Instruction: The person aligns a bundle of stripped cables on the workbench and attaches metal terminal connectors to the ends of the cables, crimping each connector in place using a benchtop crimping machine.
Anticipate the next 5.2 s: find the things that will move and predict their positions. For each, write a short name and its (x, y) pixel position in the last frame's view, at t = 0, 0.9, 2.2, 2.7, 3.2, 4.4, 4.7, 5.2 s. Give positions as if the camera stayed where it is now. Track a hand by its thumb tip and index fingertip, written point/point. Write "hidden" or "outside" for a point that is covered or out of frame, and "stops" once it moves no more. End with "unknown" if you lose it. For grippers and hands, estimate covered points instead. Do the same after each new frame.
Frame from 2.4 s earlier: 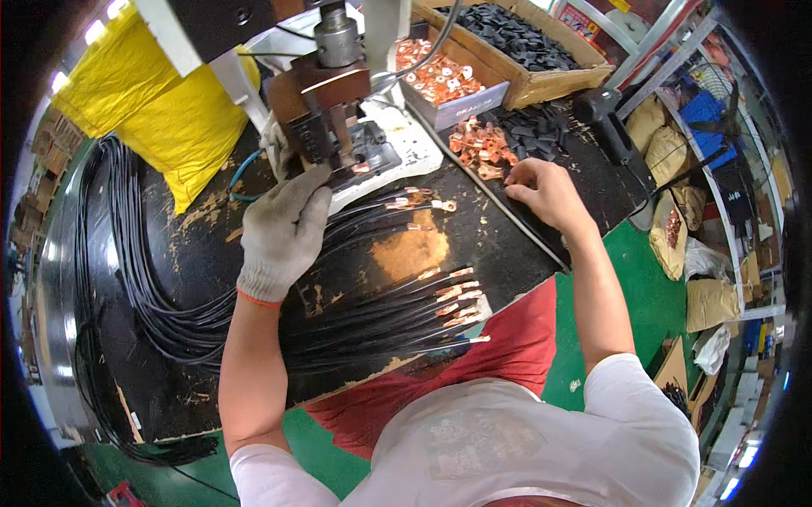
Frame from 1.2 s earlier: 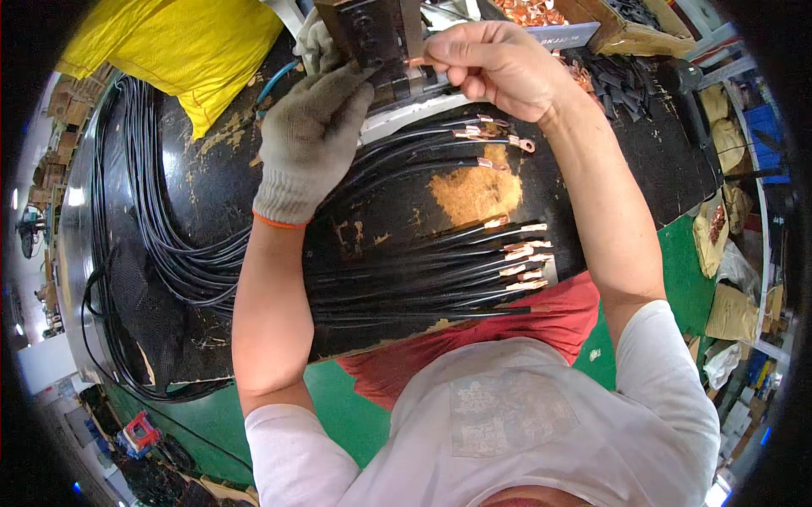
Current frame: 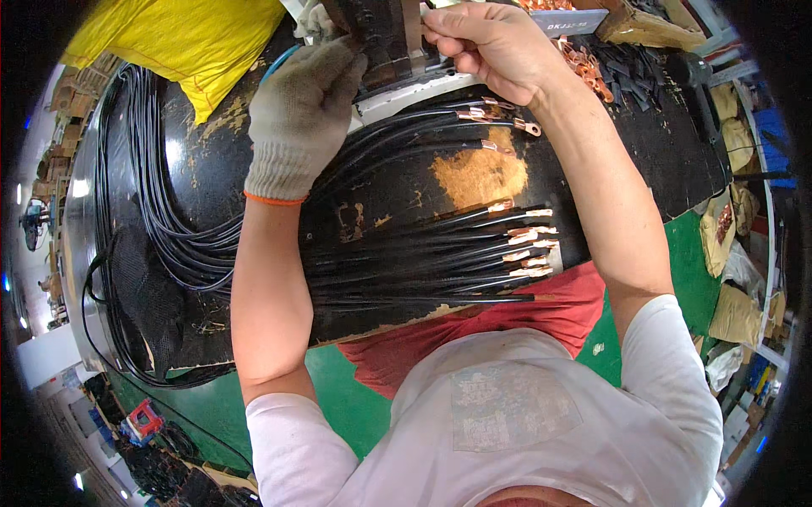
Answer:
black cable with stripped end: hidden (435, 222) (426, 97) (429, 93) (420, 82) (387, 56) (381, 43) (377, 42)
copper ring terminal: hidden hidden hidden hidden (570, 89) (428, 47) (425, 33) (419, 28)
left hand: (358, 66)/(357, 51) (403, 235)/(394, 222) (414, 111)/(403, 91) (416, 110)/(409, 87) (391, 103)/(394, 86) (366, 77)/(368, 54) (362, 67)/(360, 53) (360, 67)/(357, 56)
right hand: (432, 16)/(429, 29) (479, 222)/(477, 205) (452, 77)/(454, 107) (448, 60)/(454, 96) (568, 93)/(575, 88) (443, 33)/(436, 42) (438, 18)/(436, 31) (434, 12)/(434, 27)

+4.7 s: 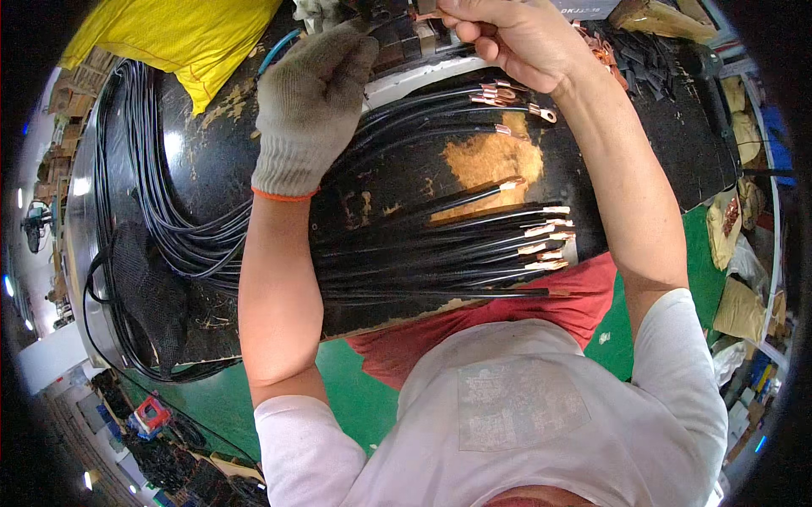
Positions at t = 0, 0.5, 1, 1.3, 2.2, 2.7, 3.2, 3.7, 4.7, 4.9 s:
black cable with stripped end: hidden hidden hidden hidden (434, 75) (443, 81) (428, 71) (417, 70) (402, 41) (404, 46)
copper ring terminal: hidden hidden hidden hidden hidden hidden hidden hidden (508, 27) (471, 52)
left hand: (368, 49)/(365, 35) (365, 49)/(362, 38) (362, 52)/(363, 33) (378, 58)/(376, 38) (406, 96)/(403, 67) (418, 101)/(414, 76) (399, 88)/(391, 60) (387, 90)/(389, 63) (374, 66)/(375, 35) (375, 66)/(376, 37)
right hand: outside/(446, 12) outside/(444, 8) outside/(442, 10) outside/(457, 16) (467, 47)/(480, 86) (461, 88)/(473, 101) (487, 16)/(462, 67) (429, 43)/(444, 85) (501, 9)/(485, 6) (481, 33)/(469, 35)

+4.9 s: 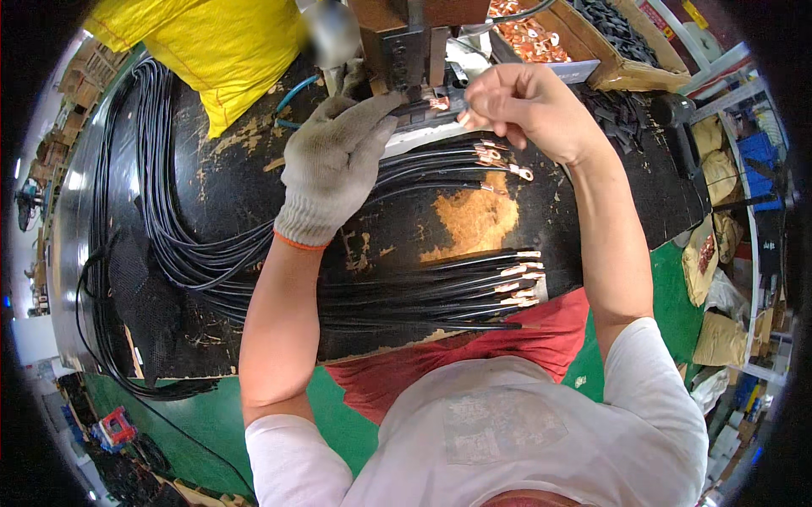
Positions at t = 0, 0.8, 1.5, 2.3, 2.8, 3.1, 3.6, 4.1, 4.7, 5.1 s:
black cable with stripped end: (412, 108) (412, 108) (399, 93) (394, 85) (401, 88) hidden hidden hidden hidden hidden
black cable with stripped end: hidden hidden hidden hidden hidden hidden hidden hidden (453, 151) (439, 134)
copper ring terminal: (466, 117) (465, 103) (437, 83) (430, 75) (442, 77) hidden hidden hidden hidden hidden
left hand: (386, 123)/(390, 97) (386, 125)/(393, 100) (378, 109)/(377, 96) (377, 101)/(372, 89) (387, 110)/(384, 94) (409, 159)/(402, 137) (467, 201)/(456, 199) (484, 167)/(463, 163) (422, 168)/(427, 137) (418, 150)/(413, 122)
right hand: (475, 101)/(466, 101) (474, 94)/(469, 100) (452, 70)/(447, 81) (444, 61)/(446, 78) (457, 69)/(452, 76) (480, 210)/(487, 199) (521, 156)/(514, 146) (555, 111)/(553, 120) (477, 145)/(479, 156) (503, 80)/(469, 123)

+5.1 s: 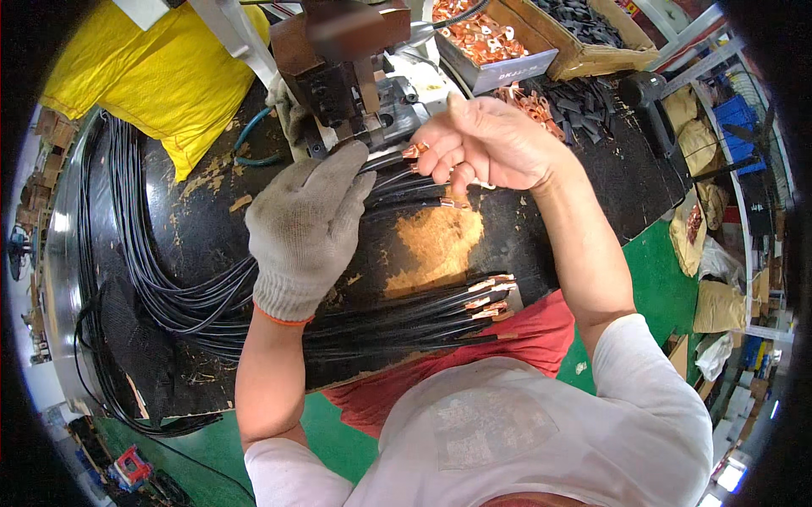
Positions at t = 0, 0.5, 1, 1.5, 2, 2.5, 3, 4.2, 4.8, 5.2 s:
black cable with stripped end: (383, 160) (375, 172) (365, 140) (362, 134) (349, 130) (341, 124) (335, 112) (371, 154) hidden hidden
black cable with stripped end: hidden hidden hidden hidden hidden hidden hidden hidden (382, 189) (394, 160)
copper ring terminal: hidden hidden hidden (542, 133) (407, 122) (379, 112) (381, 94) hidden hidden hidden
left hand: (364, 179)/(355, 153) (362, 189)/(361, 162) (342, 161)/(345, 140) (339, 149)/(338, 127) (326, 149)/(324, 127) (322, 142)/(319, 121) (322, 136)/(319, 120) (348, 175)/(343, 150) (331, 232)/(332, 212) (376, 183)/(371, 159)
right hand: (443, 93)/(415, 142) (383, 159)/(410, 179) (505, 127)/(509, 117) (538, 146)/(542, 129) (418, 117)/(413, 123) (391, 100)/(379, 107) (390, 81)/(385, 94) (424, 188)/(431, 183) (430, 187)/(452, 189) (414, 140)/(428, 170)

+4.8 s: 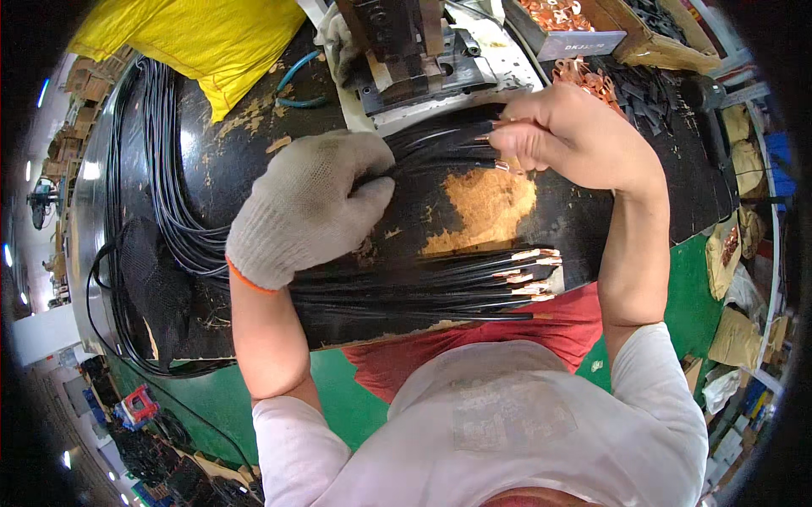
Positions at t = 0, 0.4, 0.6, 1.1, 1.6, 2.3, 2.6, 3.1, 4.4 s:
black cable with stripped end: (438, 139) (455, 111) (454, 113) (443, 110) (434, 117) (417, 88) (411, 75) (407, 75) (396, 66)
copper ring terminal: hidden hidden hidden hidden hidden (601, 136) (505, 79) (449, 66) (448, 50)
left hand: (377, 179)/(381, 158) (433, 133)/(429, 107) (428, 129)/(426, 100) (422, 130)/(417, 98) (418, 133)/(418, 104) (392, 107)/(396, 79) (383, 100)/(389, 73) (383, 93)/(386, 64) (378, 80)/(374, 67)
right hand: (491, 144)/(513, 152) (480, 92)/(490, 127) (491, 87)/(494, 122) (499, 53)/(476, 107) (443, 98)/(467, 128) (608, 141)/(607, 113) (516, 61)/(509, 68) (460, 56)/(455, 62) (451, 33)/(443, 45)

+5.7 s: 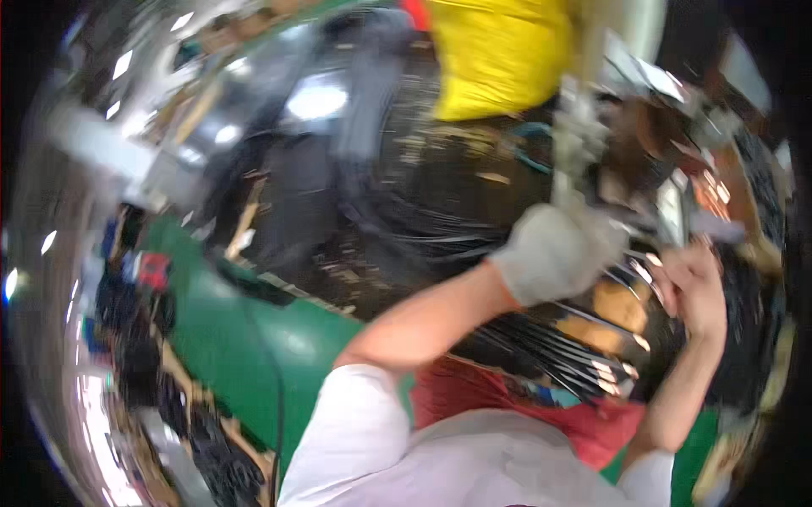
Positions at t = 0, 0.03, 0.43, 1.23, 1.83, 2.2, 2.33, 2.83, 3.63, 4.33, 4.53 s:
black cable with stripped end: (632, 253) (630, 253) (614, 242) (600, 243) (608, 198) (606, 199) (606, 194) (605, 183) stops
copper ring terminal: hidden hidden hidden hidden (691, 259) (634, 215) (629, 207) (628, 192) (630, 183) (630, 182) (640, 187)
left hand: (603, 255)/(605, 247) (594, 253)/(600, 244) (589, 245)/(604, 225) (582, 243)/(591, 226) (588, 200)/(597, 182) (582, 200)/(595, 182) (581, 195)/(595, 180) (586, 189)/(591, 172) (584, 181)/(582, 167) (587, 181)/(585, 171) (587, 186)/(586, 177)
right hand: (666, 254)/(665, 285) (661, 254)/(658, 284) (642, 242)/(629, 259) (616, 249)/(617, 268) (691, 263)/(691, 264) (643, 213)/(635, 214) (636, 209)/(631, 212) (643, 192)/(632, 190) (644, 177)/(634, 181) (640, 176)/(632, 182) (653, 190)/(644, 198)

